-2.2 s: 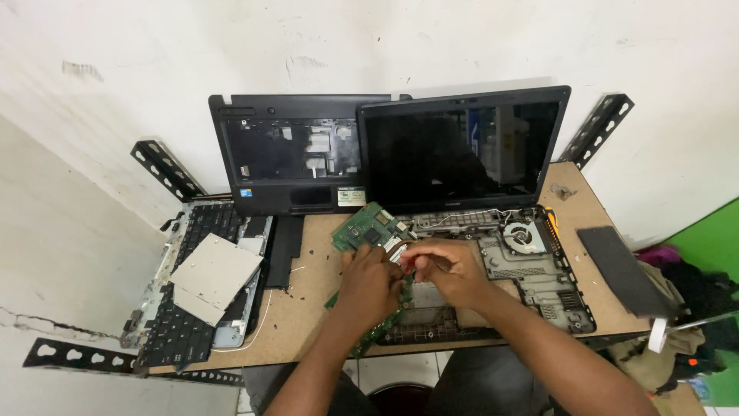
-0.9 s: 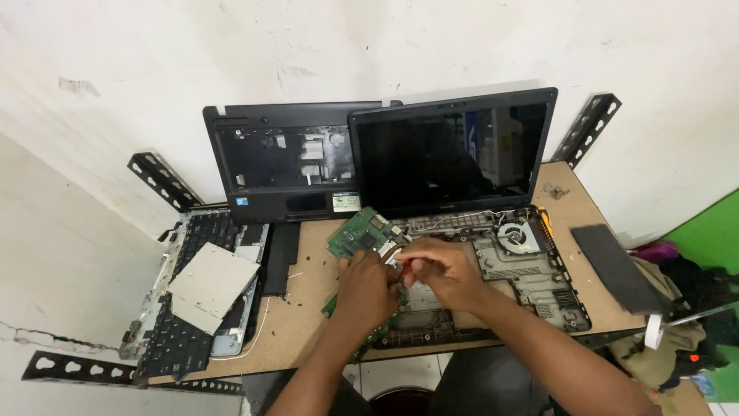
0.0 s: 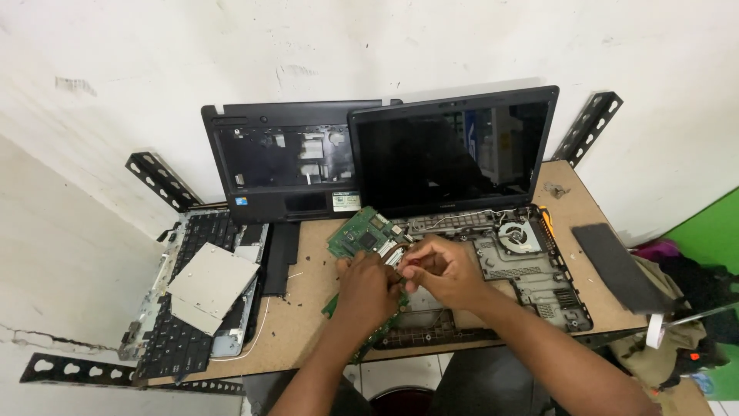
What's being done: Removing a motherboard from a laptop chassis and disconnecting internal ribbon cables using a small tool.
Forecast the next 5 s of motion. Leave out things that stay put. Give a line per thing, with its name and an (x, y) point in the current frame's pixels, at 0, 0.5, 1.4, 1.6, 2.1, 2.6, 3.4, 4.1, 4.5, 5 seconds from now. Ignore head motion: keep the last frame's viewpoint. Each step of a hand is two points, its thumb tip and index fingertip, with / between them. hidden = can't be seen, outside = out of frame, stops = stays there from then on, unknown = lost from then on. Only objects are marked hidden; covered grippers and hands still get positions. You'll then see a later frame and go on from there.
right hand: (406, 268)/(405, 257) (406, 265)/(405, 258) (406, 265)/(395, 259) (404, 269)/(395, 261) (404, 265)/(403, 252) (408, 263)/(403, 256) (410, 260)/(411, 255) (406, 276)/(408, 265) (407, 271)/(418, 266) (404, 279)/(403, 272)

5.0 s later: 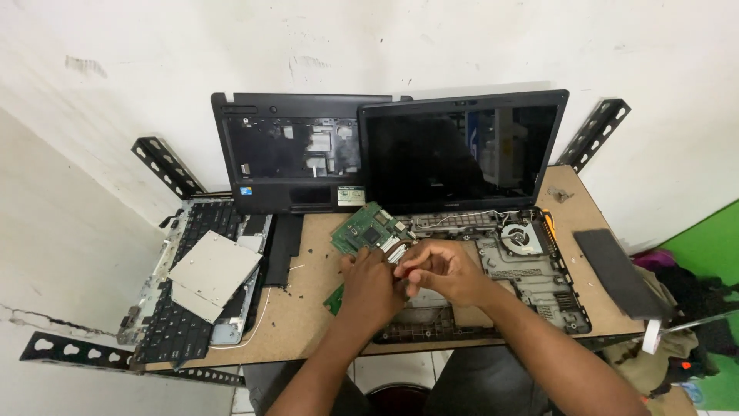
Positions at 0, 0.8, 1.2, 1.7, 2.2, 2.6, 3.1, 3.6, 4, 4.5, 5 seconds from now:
red-handled screwdriver: (409, 272) (412, 267) (412, 267) (414, 267) (417, 260) (417, 259) (416, 266) stops
right hand: (408, 275)/(407, 268) (410, 270)/(413, 263) (409, 273)/(416, 264) (409, 266)/(420, 261) (402, 260)/(422, 259) (402, 259)/(415, 261) (403, 269)/(412, 271) (408, 267)/(401, 257) (408, 276)/(397, 270) (402, 269)/(402, 265) (401, 274)/(411, 270)

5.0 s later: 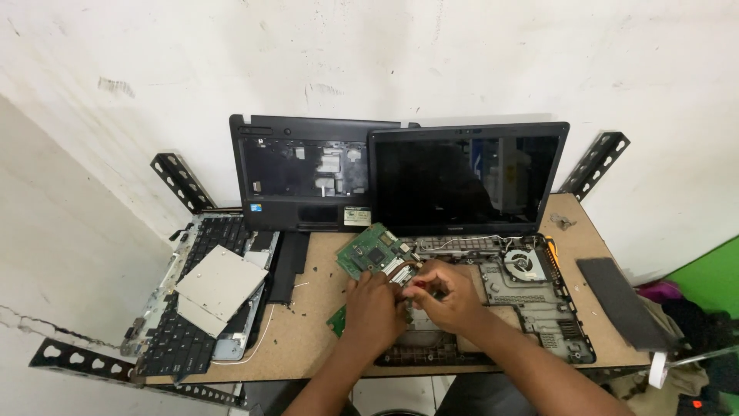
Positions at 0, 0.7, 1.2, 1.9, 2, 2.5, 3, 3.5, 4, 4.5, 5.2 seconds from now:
right hand: (406, 294)/(416, 290) (419, 290)/(408, 276) (411, 286)/(407, 268) (404, 294)/(408, 273) (405, 294)/(410, 273) (406, 292)/(416, 275) (407, 289)/(419, 276) (409, 287)/(420, 274) (410, 288)/(419, 273) (403, 293)/(404, 269) (413, 287)/(402, 266)

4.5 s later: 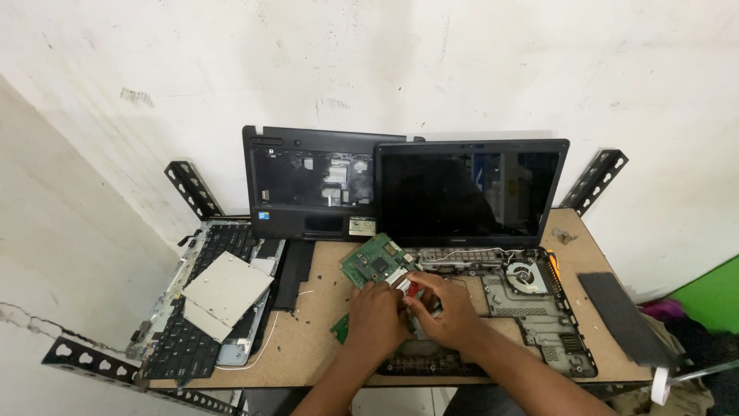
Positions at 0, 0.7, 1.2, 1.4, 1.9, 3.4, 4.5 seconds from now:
right hand: (407, 301)/(408, 277) (417, 294)/(406, 274) (417, 294)/(413, 279) (419, 292)/(414, 278) (420, 289)/(413, 278) (415, 291)/(412, 281) (452, 278)/(438, 281)

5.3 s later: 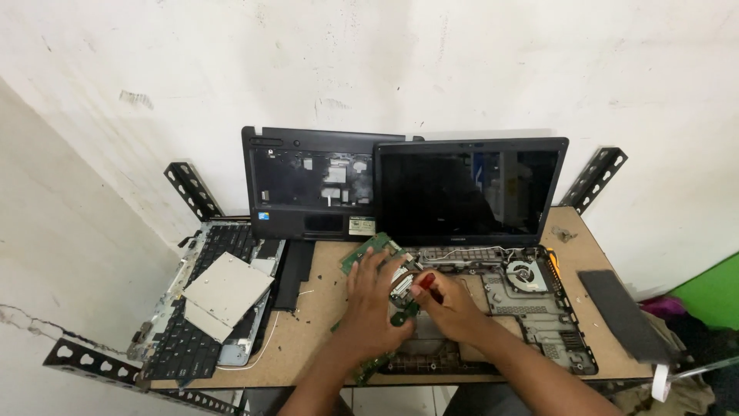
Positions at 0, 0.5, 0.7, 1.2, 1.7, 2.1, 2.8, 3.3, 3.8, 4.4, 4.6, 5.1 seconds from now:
left hand: (407, 315)/(406, 263) (376, 309)/(374, 323) (394, 291)/(401, 294) (423, 292)/(435, 282) (415, 279)/(417, 287) (425, 286)/(427, 287) (428, 287)/(431, 285) (430, 291)/(432, 287) (429, 292)/(432, 287) (434, 286)/(426, 288) (430, 287)/(425, 288) (426, 287)/(421, 290)
right hand: (411, 288)/(414, 297) (410, 288)/(414, 297) (410, 290)/(413, 298) (418, 298)/(423, 289) (422, 293)/(460, 295) (416, 293)/(430, 298) (414, 290)/(415, 296) (415, 293)/(418, 298) (416, 293)/(419, 298) (412, 297)/(410, 301) (412, 296)/(411, 299) (416, 296)/(437, 297)

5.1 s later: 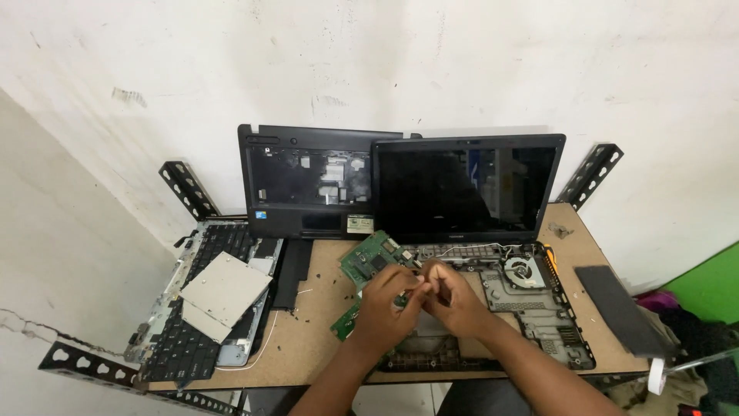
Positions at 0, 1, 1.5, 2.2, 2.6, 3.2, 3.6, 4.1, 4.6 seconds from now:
left hand: (426, 284)/(421, 287) (422, 288)/(429, 273) (394, 325)/(379, 299) (383, 321)/(377, 307) (384, 323)/(381, 311) (407, 328)/(402, 311) (416, 330)/(413, 319) (419, 324)/(416, 322) (415, 323)/(415, 321)
right hand: (415, 293)/(436, 295) (418, 286)/(419, 281) (419, 286)/(420, 266) (418, 286)/(418, 267) (416, 285)/(420, 265) (424, 282)/(427, 259) stops

